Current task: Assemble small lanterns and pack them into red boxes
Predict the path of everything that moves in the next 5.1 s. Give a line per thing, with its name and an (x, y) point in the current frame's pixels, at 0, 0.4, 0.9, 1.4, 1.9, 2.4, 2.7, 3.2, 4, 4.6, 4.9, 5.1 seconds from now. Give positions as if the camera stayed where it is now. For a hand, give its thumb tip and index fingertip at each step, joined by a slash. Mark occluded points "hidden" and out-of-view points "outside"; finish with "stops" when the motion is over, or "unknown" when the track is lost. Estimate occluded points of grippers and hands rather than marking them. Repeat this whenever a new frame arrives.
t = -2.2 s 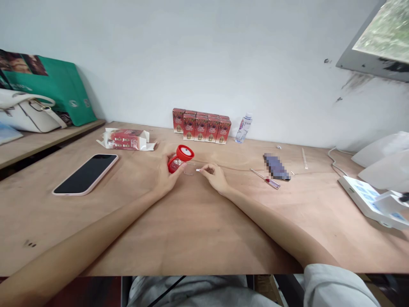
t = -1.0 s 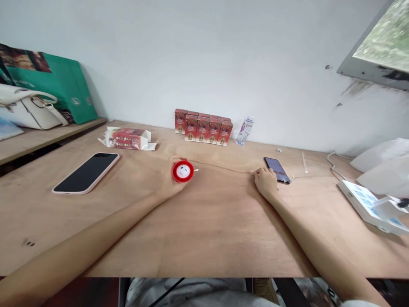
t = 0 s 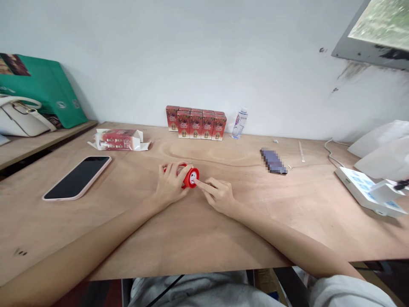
red mini lantern: (185, 176) (185, 175) (184, 172) (183, 170) (182, 167) (180, 170) (180, 173) (180, 173) (181, 169) (180, 173) stops
red-handled screwdriver: (203, 185) hidden hidden hidden (197, 177) (197, 180) hidden hidden (196, 181) hidden hidden hidden
small white battery cover: (193, 179) hidden hidden hidden (187, 169) (186, 173) hidden hidden (186, 170) hidden hidden hidden
left hand: (189, 180)/(192, 166) (188, 179)/(191, 166) (185, 178)/(189, 164) (184, 175)/(185, 161) (185, 174)/(181, 160) (185, 176)/(182, 162) (185, 177)/(184, 165) (187, 176)/(183, 164) (187, 175)/(181, 163) (184, 176)/(185, 165) stops
right hand: (205, 186)/(192, 182) (204, 186)/(192, 180) (201, 183)/(190, 176) (198, 179)/(189, 170) (196, 179)/(189, 173) (196, 182)/(188, 175) (200, 185)/(187, 176) (201, 189)/(187, 173) (197, 183)/(188, 173) (202, 187)/(188, 176) stops

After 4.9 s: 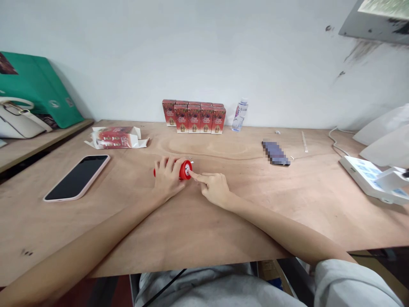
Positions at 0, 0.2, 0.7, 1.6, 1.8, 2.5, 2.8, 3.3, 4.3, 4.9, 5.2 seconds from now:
red-handled screwdriver: hidden hidden hidden hidden hidden (201, 165) (207, 166) (215, 162) (255, 170) stops
small white battery cover: hidden hidden hidden (186, 166) (188, 166) (195, 164) (199, 164) (196, 173) hidden hidden hidden
left hand: (183, 173)/(185, 161) (183, 173)/(184, 160) (188, 172)/(183, 159) (188, 171)/(182, 159) (188, 171)/(182, 159) (185, 173)/(182, 161) (181, 169)/(177, 157) (181, 169)/(178, 158) (188, 172)/(189, 159) stops
right hand: (204, 183)/(188, 171) (204, 185)/(188, 172) (200, 182)/(187, 169) (199, 181)/(187, 168) (201, 181)/(187, 169) (209, 172)/(197, 158) (213, 173)/(201, 160) (219, 166)/(219, 164) (192, 170)/(193, 170) stops

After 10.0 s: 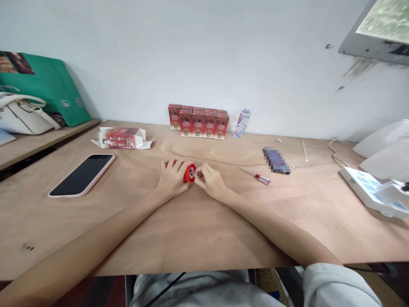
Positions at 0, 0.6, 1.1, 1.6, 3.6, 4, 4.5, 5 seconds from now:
red mini lantern: (186, 172) (175, 161) (177, 163) (177, 163) (178, 163) (171, 159) (161, 154) (161, 152)
button cell batteries: (196, 172) (193, 169) (185, 171) stops
left hand: (187, 176)/(190, 164) (179, 165)/(174, 154) (186, 166)/(179, 155) (186, 166)/(179, 154) (184, 166)/(179, 153) (178, 162)/(170, 150) (169, 158)/(164, 145) (165, 160)/(176, 152)
right hand: (196, 175)/(195, 175) (193, 169)/(192, 170) (192, 183)/(196, 184) (199, 166)/(202, 167) unknown

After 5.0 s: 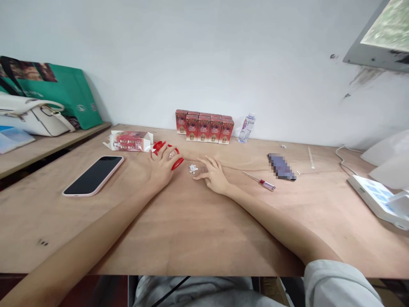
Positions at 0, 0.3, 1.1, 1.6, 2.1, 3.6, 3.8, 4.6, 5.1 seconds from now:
red mini lantern: (169, 155) (176, 147) (193, 150) stops
red lantern box: (192, 128) (192, 128) (192, 128) (191, 125) (176, 116) (207, 170) (207, 170) (211, 170) (214, 168)
left hand: (171, 163)/(183, 156) (183, 155)/(191, 153) (183, 155)/(194, 155) (187, 126)/(193, 116) (182, 121)/(172, 107) (195, 172)/(191, 157) (193, 173)/(192, 157) (181, 171)/(191, 165) (194, 173)/(189, 179)
right hand: (209, 177)/(194, 177) (206, 172)/(202, 158) (206, 172)/(207, 157) (205, 171)/(204, 157) (208, 170)/(206, 155) (224, 182)/(216, 161) (224, 182)/(215, 162) (227, 181)/(219, 162) (227, 178)/(222, 161)

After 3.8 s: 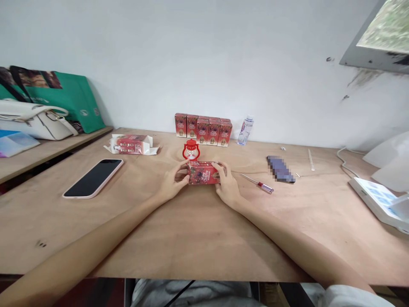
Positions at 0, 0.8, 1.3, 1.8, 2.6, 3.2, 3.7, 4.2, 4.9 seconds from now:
red lantern box: (204, 173) (208, 173) (212, 171) (210, 171) (213, 172) (226, 163) (227, 161) (246, 148) (233, 153)
gold mini lantern: hidden hidden (201, 169) (200, 170) (198, 172) (203, 164) (201, 161) (199, 161) (209, 169)
left hand: (190, 176)/(190, 160) (179, 173)/(189, 168) (191, 176)/(187, 181) (190, 176)/(193, 172) (189, 174)/(189, 172) (184, 173)/(187, 168) (181, 172)/(185, 168) (179, 170)/(183, 165) (202, 159)/(201, 161)
right hand: (222, 184)/(212, 165) (224, 183)/(216, 165) (224, 181)/(220, 164) (224, 182)/(217, 164) (225, 181)/(219, 163) (235, 175)/(234, 157) (234, 174)/(234, 158) (234, 162)/(246, 157) (237, 157)/(221, 162)

